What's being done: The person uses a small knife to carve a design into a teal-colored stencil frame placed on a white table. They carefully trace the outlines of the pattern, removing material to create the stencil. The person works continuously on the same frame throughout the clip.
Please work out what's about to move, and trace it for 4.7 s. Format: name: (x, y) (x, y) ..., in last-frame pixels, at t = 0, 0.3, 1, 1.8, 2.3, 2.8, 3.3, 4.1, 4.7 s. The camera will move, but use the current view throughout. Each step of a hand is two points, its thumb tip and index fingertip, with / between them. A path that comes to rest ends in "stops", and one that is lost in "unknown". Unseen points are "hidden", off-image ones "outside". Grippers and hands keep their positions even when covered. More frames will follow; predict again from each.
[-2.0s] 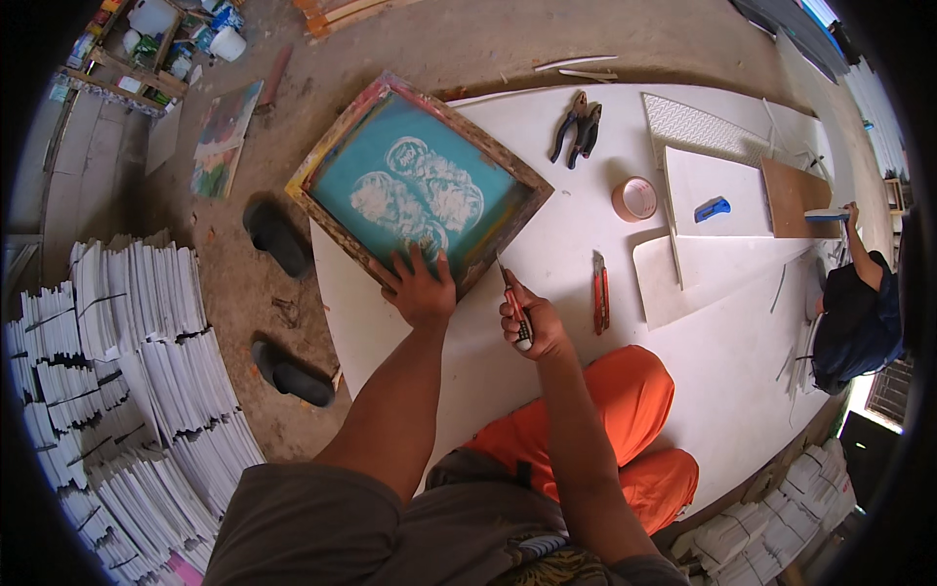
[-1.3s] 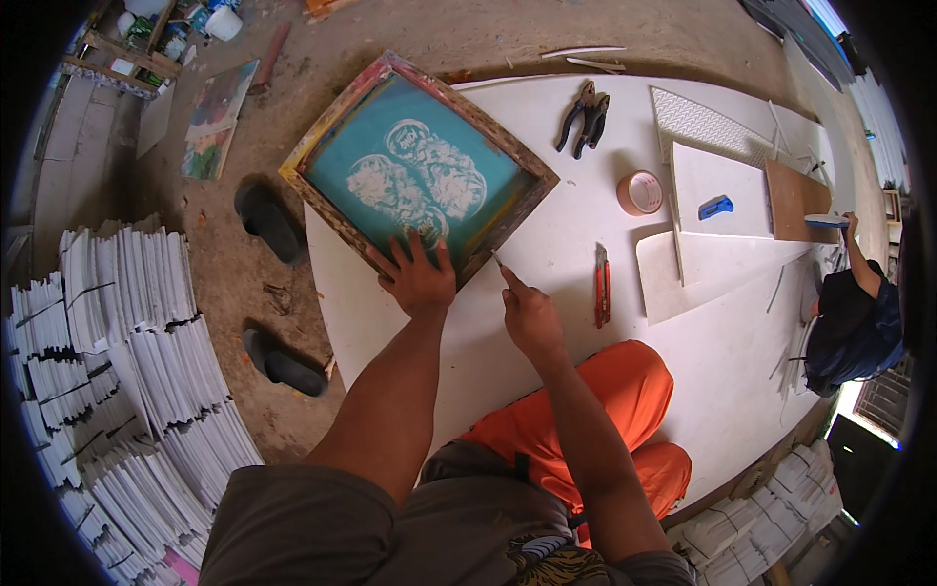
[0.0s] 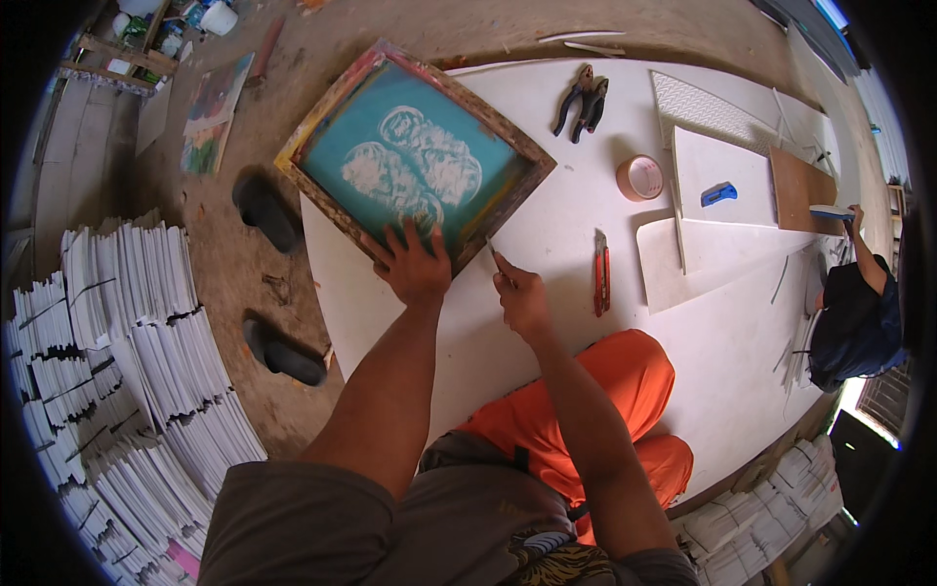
red and black utility knife: (504, 275) (511, 290) (502, 278) (500, 280) (497, 281) (498, 296) (493, 289) (488, 276) (487, 274)
right hand: (499, 276)/(499, 255) (512, 265)/(496, 256) (497, 292)/(497, 266) (496, 294)/(495, 267) (496, 291)/(493, 262) (494, 280)/(486, 265) (488, 292)/(481, 273) (491, 292)/(488, 265) (480, 284)/(480, 261)

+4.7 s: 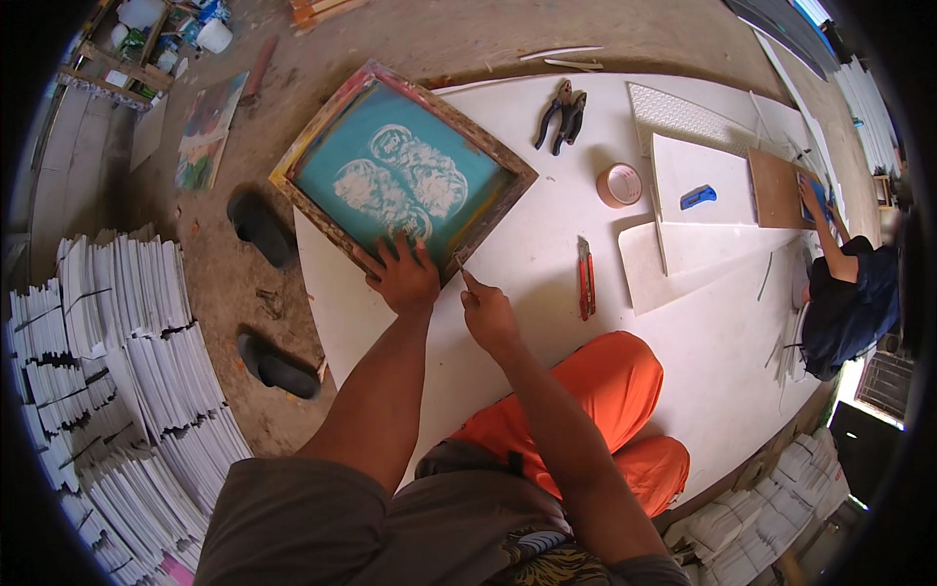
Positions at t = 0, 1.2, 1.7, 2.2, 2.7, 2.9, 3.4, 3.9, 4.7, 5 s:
wooden screen frame with teal mesh: (403, 174) (399, 180) (394, 187) (396, 186) (395, 205) (395, 205) (390, 191) stops
red and black utility knife: (471, 286) (478, 299) (466, 305) (488, 320) (464, 338) (490, 327) (468, 304) (463, 303) (461, 300) (459, 308)
small pale scrap of tape: hidden hidden hidden hidden (395, 287) (325, 290) hidden hidden hidden hidden
left hand: (418, 244)/(395, 233) (414, 242)/(397, 230) (398, 250)/(386, 240) (421, 249)/(406, 236) (390, 288)/(402, 295) (336, 280)/(340, 296) (382, 243)/(352, 257) (381, 250)/(350, 265) stops
right hand: (465, 295)/(464, 273) (475, 311)/(474, 286) (463, 315)/(460, 291) (484, 333)/(487, 302) (465, 351)/(461, 323) (482, 342)/(482, 313) (470, 320)/(467, 292) (463, 319)/(462, 292) (460, 317)/(461, 290) (453, 314)/(456, 291)

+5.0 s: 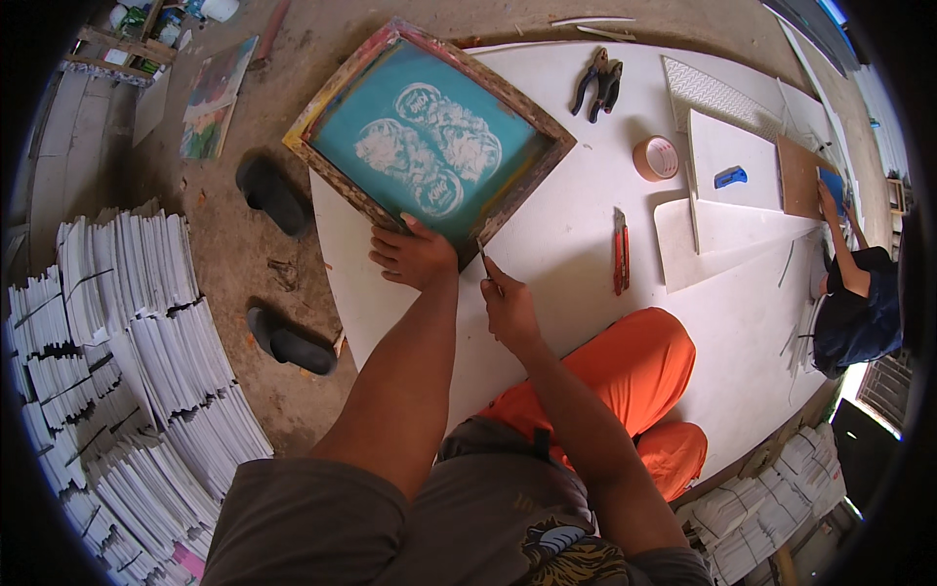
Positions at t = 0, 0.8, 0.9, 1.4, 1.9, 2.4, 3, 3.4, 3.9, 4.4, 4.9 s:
wooden screen frame with teal mesh: (427, 146) hidden hidden hidden (436, 145) (436, 143) (441, 148) (449, 138) (436, 130) stops
red and black utility knife: (490, 278) (511, 272) (507, 266) (504, 267) (502, 268) (496, 266) (520, 291) (545, 293) (522, 268) (519, 263) (515, 262)
right hand: (485, 285)/(487, 261) (507, 278)/(502, 258) (508, 281)/(506, 257) (504, 282)/(503, 259) (500, 281)/(498, 260) (495, 281)/(498, 255) (521, 264)/(503, 253) (541, 294)/(539, 267) (519, 285)/(518, 257) stops

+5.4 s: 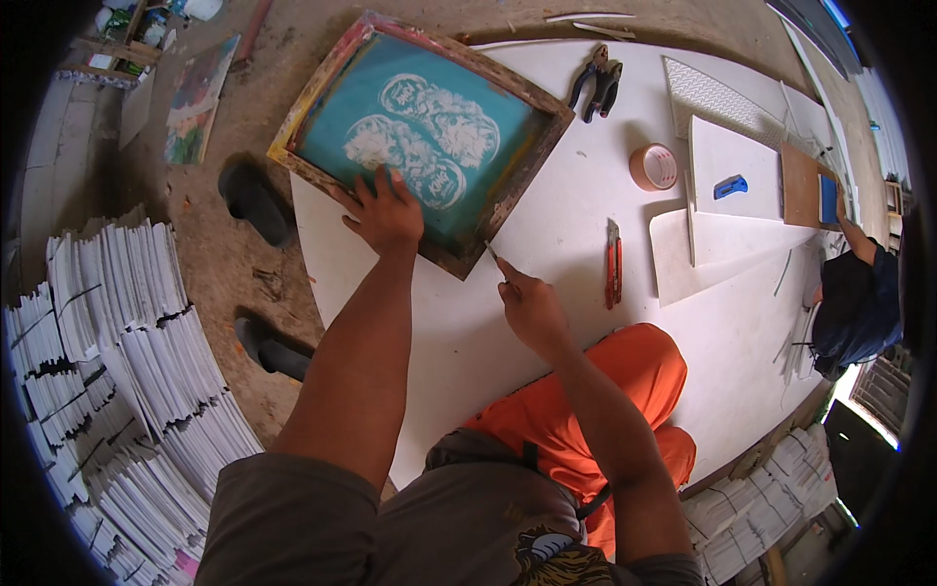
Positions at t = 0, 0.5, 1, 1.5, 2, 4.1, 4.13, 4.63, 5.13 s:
red and black utility knife: (505, 272) (512, 294) (507, 285) (501, 275) (496, 274) (486, 286) stops
right hand: (505, 288)/(502, 260) (506, 277)/(499, 262) (499, 292)/(497, 270) (499, 293)/(497, 263) (496, 289)/(495, 265) (492, 307)/(486, 273) stops

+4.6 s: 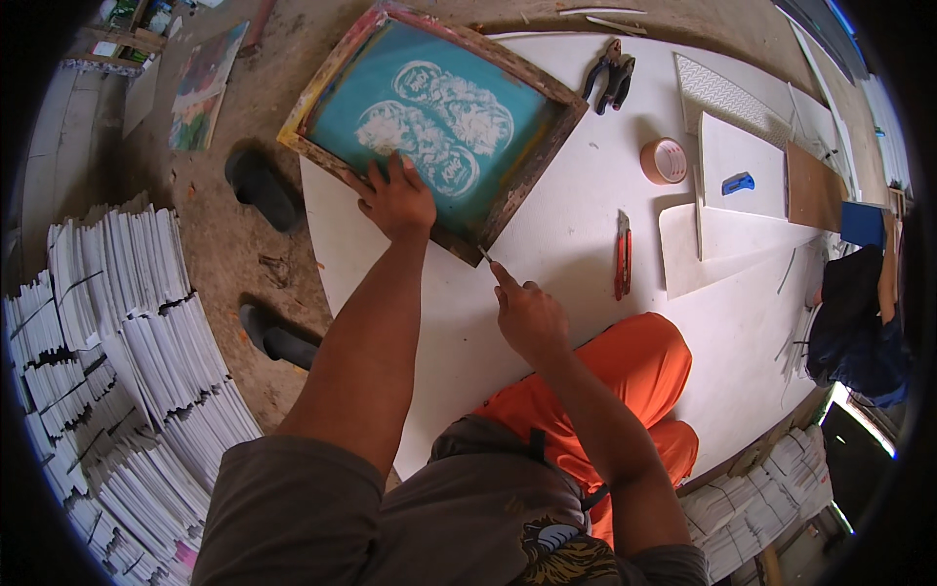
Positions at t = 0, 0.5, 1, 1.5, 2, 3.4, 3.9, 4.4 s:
red and black utility knife: (499, 275) (499, 275) (499, 276) (498, 273) (511, 298) (504, 273) (501, 273) (510, 298)
right hand: (501, 292)/(497, 268) (500, 291)/(496, 267) (502, 293)/(498, 264) (504, 291)/(499, 265) (508, 278)/(490, 269) (504, 285)/(499, 255) (506, 292)/(504, 269) (512, 270)/(492, 267)

